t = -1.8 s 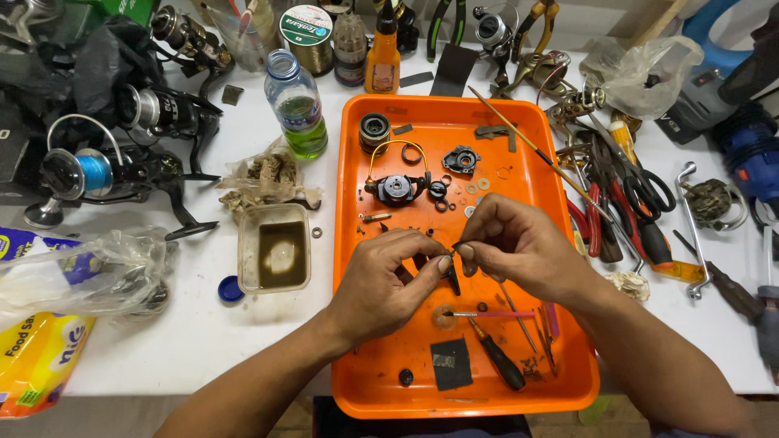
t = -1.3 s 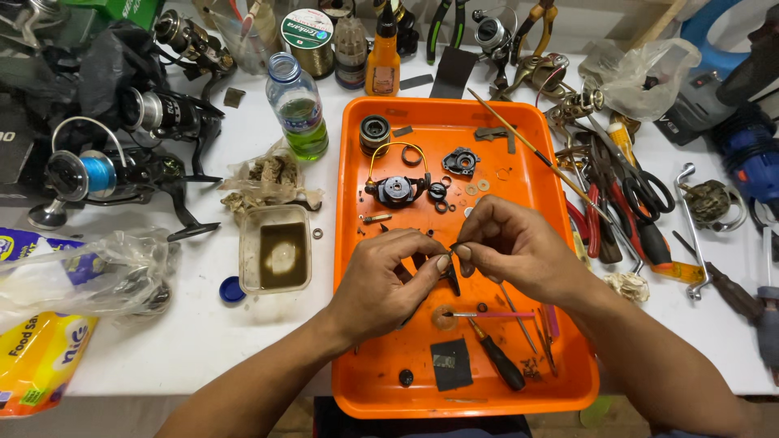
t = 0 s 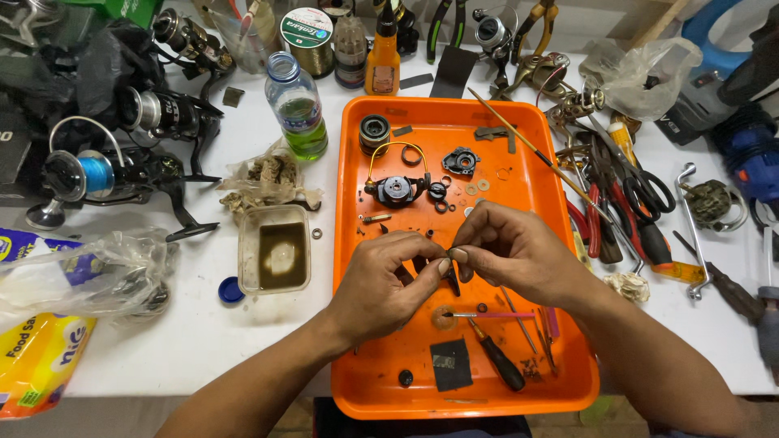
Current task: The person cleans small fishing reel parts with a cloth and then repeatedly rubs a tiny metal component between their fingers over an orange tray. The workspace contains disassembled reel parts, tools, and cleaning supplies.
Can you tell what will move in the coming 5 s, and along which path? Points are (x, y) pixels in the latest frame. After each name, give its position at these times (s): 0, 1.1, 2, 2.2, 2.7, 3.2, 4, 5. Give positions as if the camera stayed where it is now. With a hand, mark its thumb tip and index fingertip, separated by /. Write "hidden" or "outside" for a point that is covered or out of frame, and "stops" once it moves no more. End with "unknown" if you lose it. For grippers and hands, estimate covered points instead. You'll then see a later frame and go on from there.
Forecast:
left hand: (444, 259)/(449, 262) (440, 257)/(446, 259) (441, 259)/(444, 262) (446, 258)/(447, 261) (447, 260)/(450, 264) (442, 257)/(442, 268) (441, 257)/(443, 265) (450, 268)/(451, 278)
right hand: (460, 253)/(456, 246) (468, 242)/(462, 233) (456, 266)/(453, 263) (456, 267)/(454, 266) (457, 256)/(457, 249) (465, 252)/(461, 243) (468, 245)/(461, 241) (464, 258)/(459, 255)

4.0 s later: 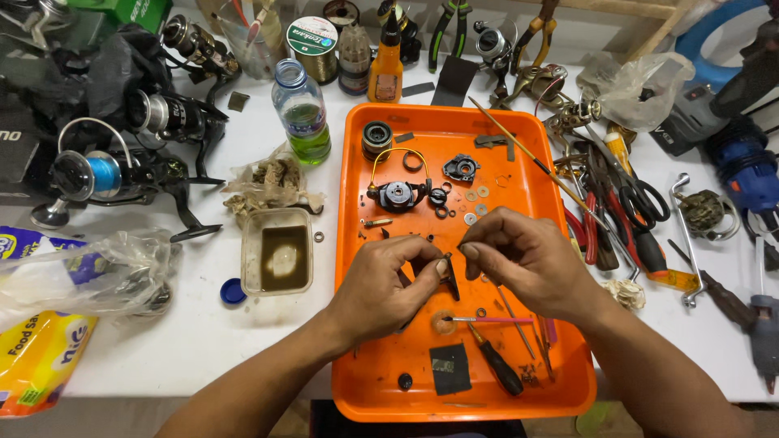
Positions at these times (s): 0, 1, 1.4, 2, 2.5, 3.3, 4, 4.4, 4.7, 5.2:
tiny metal washer: (448, 257) (452, 267) (454, 268) (451, 271) (451, 275) (455, 273) stops
small dark scrap of sandpaper: (461, 247) (455, 262) (459, 256) (449, 265) (451, 270) (458, 269) stops
left hand: (442, 261)/(444, 269) (451, 271)/(452, 281) (447, 274)/(450, 283) (450, 276)/(452, 283) (451, 281)/(452, 289) (450, 278)/(452, 287) (450, 275)/(450, 283) stops
right hand: (468, 250)/(462, 245) (465, 262)/(459, 259) (468, 257)/(463, 254) (456, 264)/(449, 259) (456, 269)/(452, 265) (462, 274)/(460, 265) stops

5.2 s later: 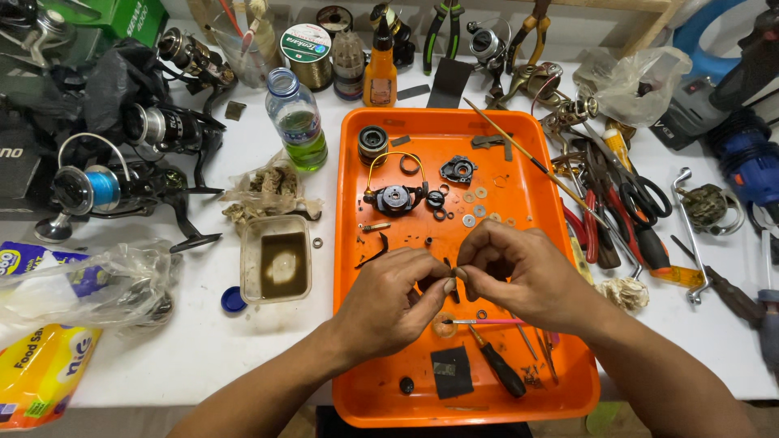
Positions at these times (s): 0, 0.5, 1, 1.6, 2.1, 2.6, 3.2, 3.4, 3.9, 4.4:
right hand: (461, 273)/(460, 267) (463, 270)/(459, 262) (462, 272)/(459, 265) (461, 269)/(460, 261) (456, 273)/(455, 265) (457, 273)/(455, 263) (462, 270)/(459, 262) (462, 269)/(458, 260) (447, 265)/(446, 269) (452, 269)/(451, 282)

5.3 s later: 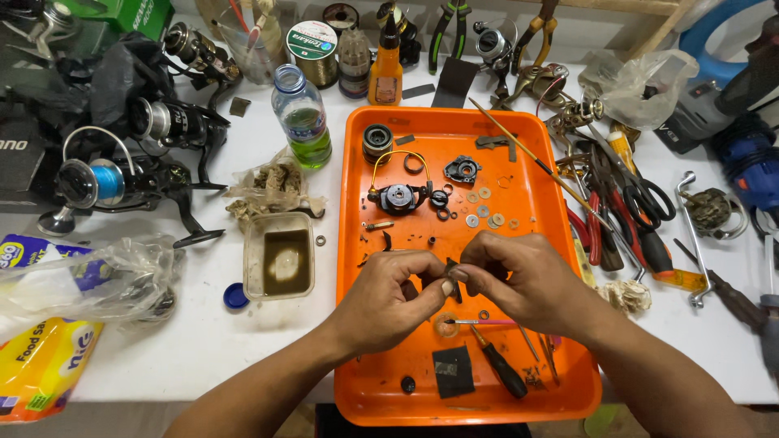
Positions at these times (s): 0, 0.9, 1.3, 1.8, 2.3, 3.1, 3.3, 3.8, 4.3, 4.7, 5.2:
small dark scrap of sandpaper: (452, 269) (470, 257) (463, 280) (478, 265) (458, 271) (456, 270) (460, 271) (456, 272) stops
left hand: (445, 282)/(449, 292) (444, 281)/(448, 288) (455, 287)/(459, 292) (453, 283)/(456, 285) (453, 279)/(459, 279) (451, 275)/(457, 280) (449, 277)/(457, 281) (451, 275)/(459, 282) (448, 271)/(455, 280) stops
right hand: (462, 268)/(465, 275) (479, 256)/(476, 269) (468, 273)/(456, 271) (488, 267)/(477, 255) (461, 273)/(455, 270) (460, 269)/(457, 273) (465, 271)/(460, 274) (460, 273)/(460, 280) (460, 272)/(460, 280) stops

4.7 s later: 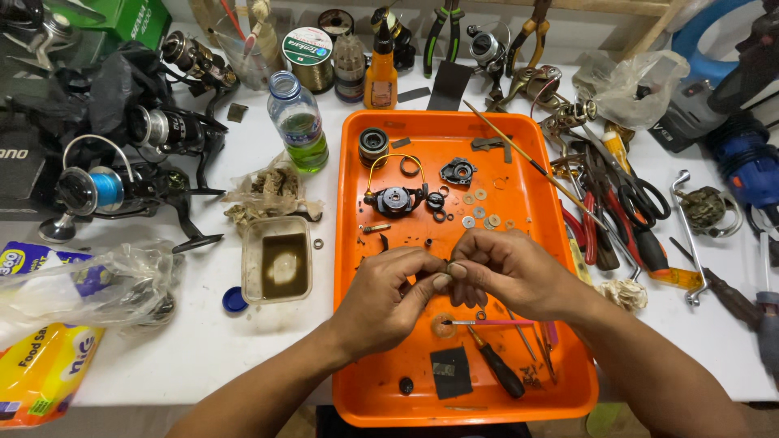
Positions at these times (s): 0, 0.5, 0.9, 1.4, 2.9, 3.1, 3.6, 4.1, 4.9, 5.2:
left hand: (447, 272)/(451, 281) (443, 269)/(447, 279) (444, 269)/(450, 278) (444, 271)/(448, 278) (449, 272)/(452, 278) (450, 270)/(452, 276) (444, 268)/(448, 276) (438, 263)/(440, 269) (444, 272)/(445, 277) (438, 273)/(437, 276)
right hand: (453, 269)/(451, 277) (452, 268)/(452, 275) (451, 267)/(451, 275) (457, 272)/(453, 276) (445, 258)/(451, 276) (445, 253)/(449, 272) (446, 258)/(454, 275) (447, 253)/(451, 269) (456, 244)/(457, 269) (458, 261)/(450, 262)

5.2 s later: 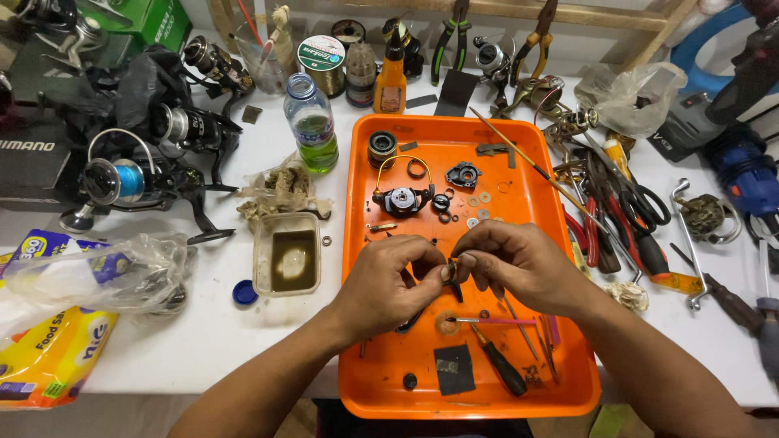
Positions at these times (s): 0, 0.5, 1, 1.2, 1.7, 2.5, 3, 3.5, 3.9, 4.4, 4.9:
tiny metal washer: (452, 265) (455, 265) (460, 269) (460, 274) (459, 271) (459, 273) (460, 274) (460, 277) (461, 274) (464, 276) (455, 260)
small dark scrap of sandpaper: (455, 262) (459, 266) (461, 264) (463, 270) (460, 259) (461, 266) (462, 270) (462, 269) (466, 262) (470, 255) (527, 263)
left hand: (444, 266)/(443, 269) (447, 261)/(451, 262) (456, 273)/(459, 267) (454, 274)/(459, 274) (458, 273)/(463, 273) (455, 277)/(459, 280) (455, 278)/(459, 281) (452, 278)/(455, 283) (453, 280)/(452, 285) (454, 281)/(458, 286) (444, 268)/(445, 274)
right hand: (464, 256)/(455, 257) (468, 270)/(461, 272) (464, 266)/(460, 269) (467, 274)/(466, 272) (468, 265)/(469, 269) (466, 269)/(461, 261) (465, 274)/(461, 263) (466, 270)/(462, 260) (472, 265)/(469, 256) (475, 258)/(473, 248) (534, 263)/(532, 258)

